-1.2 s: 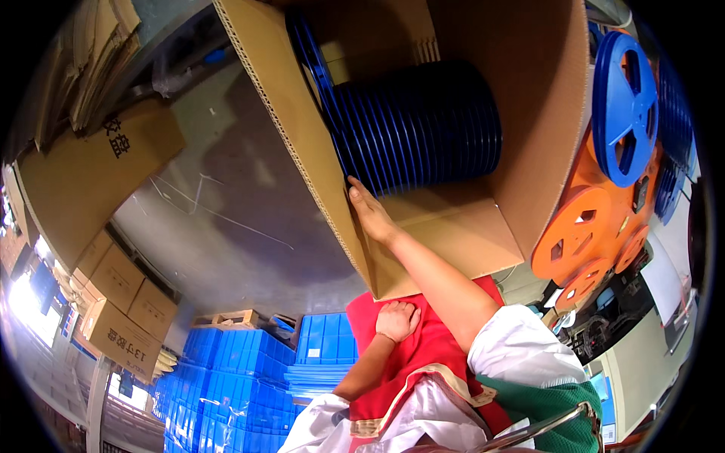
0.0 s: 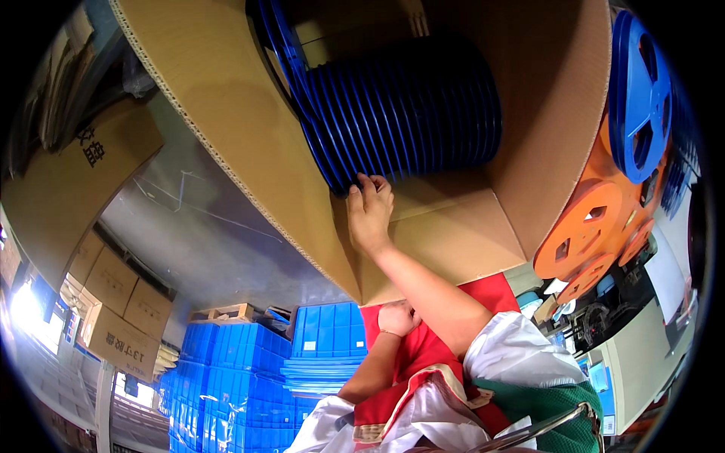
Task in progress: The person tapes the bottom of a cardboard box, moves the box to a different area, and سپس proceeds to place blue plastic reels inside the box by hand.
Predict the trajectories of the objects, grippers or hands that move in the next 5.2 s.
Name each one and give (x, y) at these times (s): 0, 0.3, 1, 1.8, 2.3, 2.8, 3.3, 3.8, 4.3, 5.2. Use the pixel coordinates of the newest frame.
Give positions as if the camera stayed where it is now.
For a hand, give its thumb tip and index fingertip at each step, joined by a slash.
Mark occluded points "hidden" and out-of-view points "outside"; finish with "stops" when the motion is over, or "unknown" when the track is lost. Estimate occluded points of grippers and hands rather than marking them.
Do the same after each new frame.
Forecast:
left hand: (421, 307)/(411, 310) (418, 306)/(408, 310) (419, 305)/(410, 309) (419, 304)/(414, 301) (415, 304)/(411, 296) (416, 302)/(413, 294) (417, 301)/(415, 293) (418, 301)/(414, 294) (417, 302)/(414, 296) (423, 300)/(414, 305)
right hand: (355, 190)/(365, 175) (365, 189)/(375, 173) (378, 185)/(391, 170) (397, 181)/(412, 166) (410, 178)/(424, 166) (421, 173)/(436, 162) (436, 170)/(451, 160) (448, 168)/(466, 159) (455, 167)/(471, 156) (418, 162)/(416, 148)

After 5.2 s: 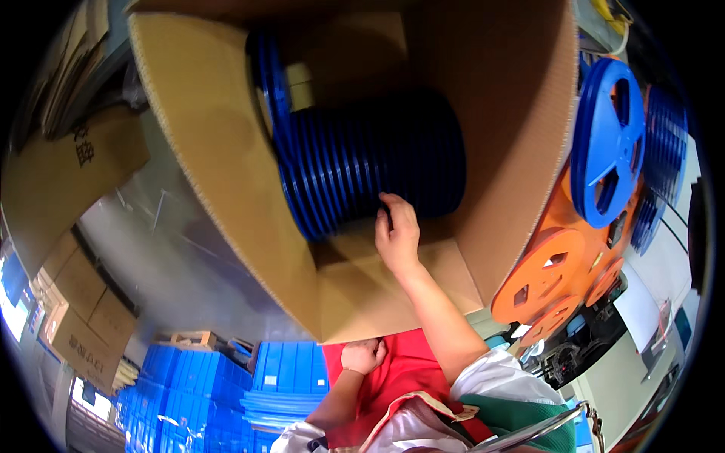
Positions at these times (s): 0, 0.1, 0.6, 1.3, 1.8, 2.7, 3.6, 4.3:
right hand: (385, 211)/(384, 198) (336, 238)/(334, 224) (303, 235)/(314, 217) (317, 236)/(333, 218) (332, 235)/(348, 216) (350, 235)/(362, 215) (369, 228)/(386, 208) (383, 225)/(404, 204)

